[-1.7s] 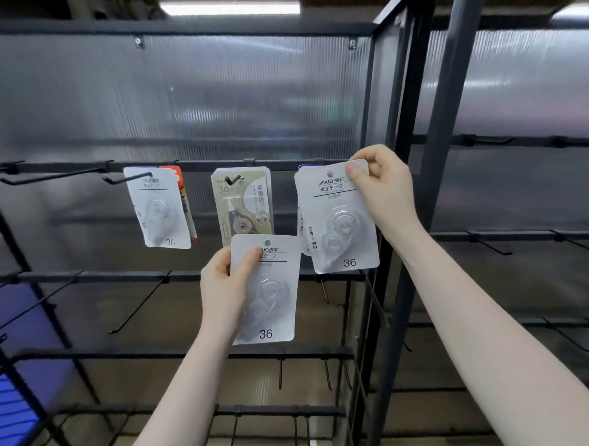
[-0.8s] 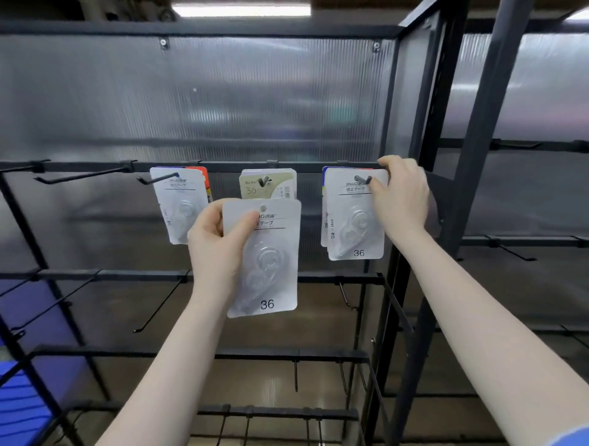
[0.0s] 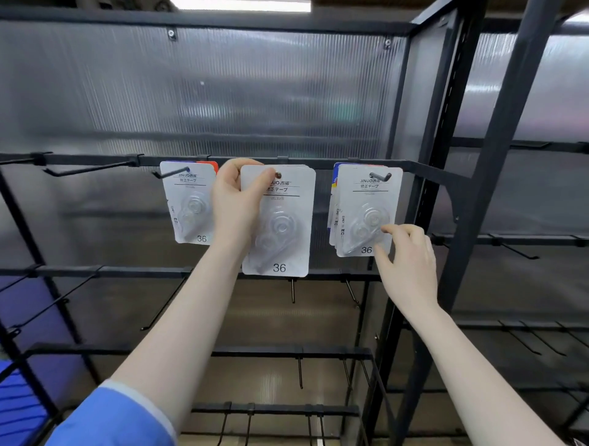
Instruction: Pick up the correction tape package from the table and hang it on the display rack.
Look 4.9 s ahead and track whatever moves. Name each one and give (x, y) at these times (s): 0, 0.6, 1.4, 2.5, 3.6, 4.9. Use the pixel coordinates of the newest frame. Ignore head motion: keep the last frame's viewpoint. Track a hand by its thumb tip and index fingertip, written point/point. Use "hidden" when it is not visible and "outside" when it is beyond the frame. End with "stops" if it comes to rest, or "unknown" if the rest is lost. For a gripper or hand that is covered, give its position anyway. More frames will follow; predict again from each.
white correction tape package: (277, 221) (284, 207) (277, 213) hidden hidden hidden
left hand: (270, 170)/(262, 166) (275, 170)/(253, 169) (160, 409)/(136, 373) unknown
right hand: (378, 245)/(383, 228) (376, 267)/(379, 245) (233, 376)/(247, 347) unknown

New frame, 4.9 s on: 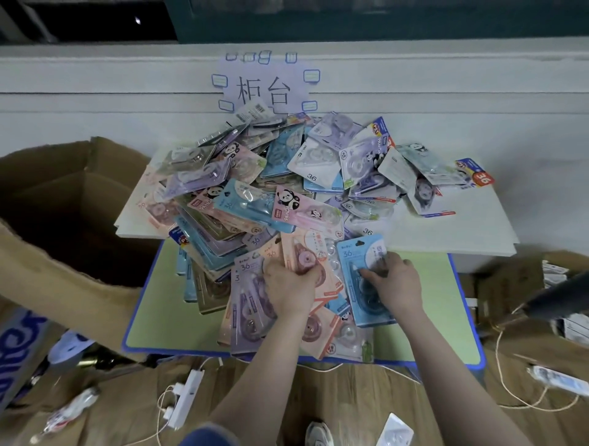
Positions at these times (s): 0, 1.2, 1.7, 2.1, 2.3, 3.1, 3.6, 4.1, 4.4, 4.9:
blue correction tape package: (366, 280) (392, 281) (392, 280) (408, 280) (408, 289) outside hidden hidden hidden hidden
pink correction tape package: (311, 262) (330, 261) (338, 257) (339, 263) (338, 268) (358, 328) outside hidden hidden hidden
pink correction tape package: (315, 329) hidden hidden (361, 302) (357, 313) (365, 413) outside hidden hidden hidden
left hand: (320, 266)/(284, 264) (333, 235)/(288, 258) (346, 239)/(310, 249) (350, 255)/(317, 256) (349, 265)/(311, 264) (369, 340)/(342, 314) unknown
right hand: (361, 269)/(382, 265) (403, 268)/(408, 271) (402, 267)/(407, 271) (423, 262)/(425, 267) (424, 269)/(429, 278) outside unknown

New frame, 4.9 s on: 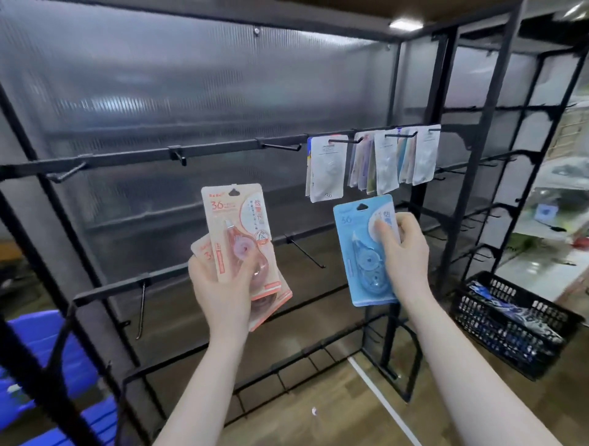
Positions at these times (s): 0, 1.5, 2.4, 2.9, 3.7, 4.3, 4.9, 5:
blue correction tape package: (368, 251) (335, 167) (340, 159) stops
pink correction tape package: (241, 242) (288, 197) (334, 212) (392, 178) (394, 164) (384, 164) (379, 162) (379, 162)
pink correction tape package: (264, 302) (338, 231) (361, 255) (408, 215) (417, 178) (387, 166) (367, 164) (361, 170)
left hand: (253, 251)/(219, 244) (315, 201)/(299, 193) (358, 219)/(340, 204) (391, 200)/(390, 198) (396, 158)/(397, 161) (364, 143)/(364, 139) (347, 146)/(352, 142) (343, 151)/(343, 149)
right hand: (381, 219)/(382, 226) (345, 142)/(347, 141) (350, 168)/(351, 167) (420, 138)/(428, 136) (412, 130)/(411, 132) (409, 147)/(409, 134) (387, 187)/(385, 174) (385, 185)/(382, 174)

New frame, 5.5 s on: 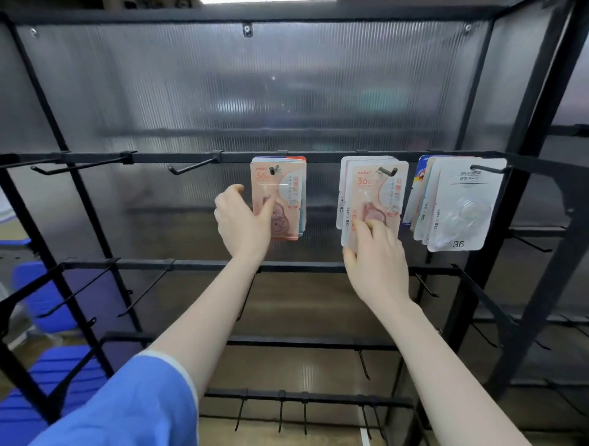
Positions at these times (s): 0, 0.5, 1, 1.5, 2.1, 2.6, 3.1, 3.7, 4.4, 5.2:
left hand: (273, 196)/(242, 188) (181, 387)/(142, 340) unknown
right hand: (349, 244)/(358, 216) (237, 352)/(250, 311) outside unknown

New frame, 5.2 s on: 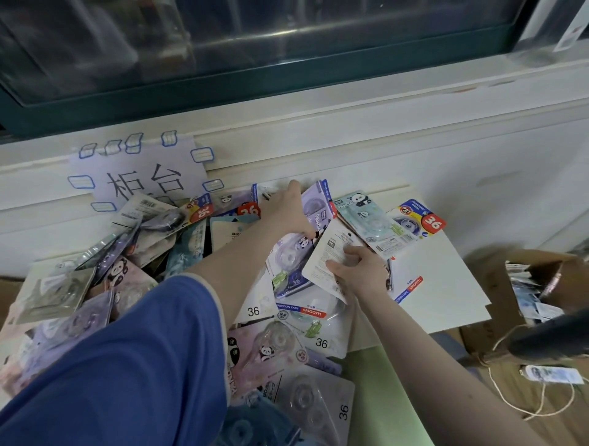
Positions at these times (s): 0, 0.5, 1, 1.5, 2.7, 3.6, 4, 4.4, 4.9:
white correction tape package: (335, 258) (337, 262) (340, 272) outside hidden hidden hidden hidden hidden
purple panda correction tape package: (294, 250) (294, 238) (235, 257) outside hidden hidden hidden hidden hidden
lavender correction tape package: (314, 202) (304, 187) (203, 201) (131, 419) hidden hidden hidden hidden hidden
blue and red topped correction tape package: (327, 195) (314, 173) (221, 159) (178, 333) hidden hidden hidden hidden hidden
left hand: (315, 236)/(296, 198) (308, 222)/(287, 197) (246, 231)/(212, 202) outside/(156, 392) unknown
right hand: (329, 261)/(346, 249) (344, 269)/(365, 255) (359, 267)/(353, 288) outside unknown

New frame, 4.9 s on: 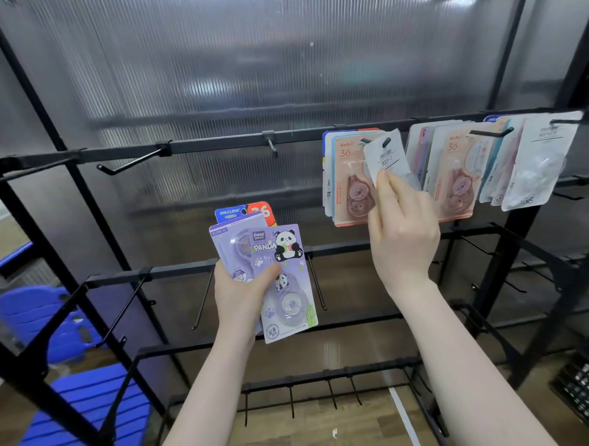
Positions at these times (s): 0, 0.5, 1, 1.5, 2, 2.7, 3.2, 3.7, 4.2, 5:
white correction tape package: (390, 167) (365, 166) (357, 178) stops
purple panda correction tape package: (284, 283) (278, 280) (275, 301) (307, 332) (521, 243) (514, 177) (473, 172) (480, 171) hidden hidden
lavender correction tape package: (237, 248) (229, 245) (227, 260) (252, 289) (396, 320) (449, 300) (426, 303) (383, 348) (212, 356) (162, 329)
blue and red topped correction tape package: (246, 214) (240, 211) (240, 224) (263, 252) (411, 282) (452, 258) (434, 260) (379, 292) (171, 295) (154, 347)
left hand: (277, 267)/(248, 253) (269, 264)/(244, 251) (267, 284)/(249, 264) (278, 296)/(273, 283) (398, 290)/(388, 286) (455, 269)/(423, 264) (425, 275)/(409, 271) (389, 319)/(368, 315) (222, 334)/(197, 329) (154, 339)/(137, 336)
right hand: (392, 193)/(385, 173) (347, 185)/(353, 171) (305, 240)/(303, 223) (316, 278)/(320, 278) (517, 187)/(517, 198) (512, 126)/(528, 125) (493, 146)/(494, 129) (396, 283)/(381, 270) (243, 388)/(239, 347) (190, 325)/(185, 285)

